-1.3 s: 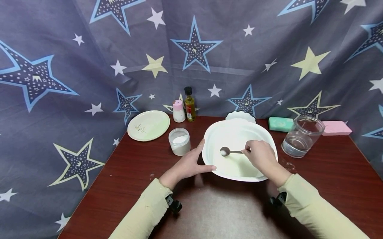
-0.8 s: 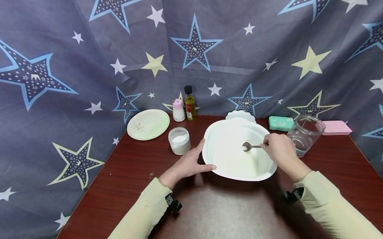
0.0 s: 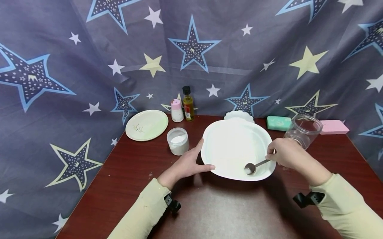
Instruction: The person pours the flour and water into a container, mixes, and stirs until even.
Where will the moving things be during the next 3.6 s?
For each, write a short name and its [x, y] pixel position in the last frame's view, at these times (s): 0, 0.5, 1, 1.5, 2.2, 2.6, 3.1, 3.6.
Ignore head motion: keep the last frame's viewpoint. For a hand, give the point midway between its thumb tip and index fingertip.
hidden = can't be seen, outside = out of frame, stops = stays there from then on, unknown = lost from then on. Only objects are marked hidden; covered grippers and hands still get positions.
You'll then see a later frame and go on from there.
small metal spoon: [259, 165] [236, 164] [231, 150] [248, 147] [254, 148] [253, 147] [272, 138] [300, 158]
right hand: [262, 159] [243, 158] [237, 149] [252, 147] [258, 148] [255, 147] [283, 140] [306, 163]

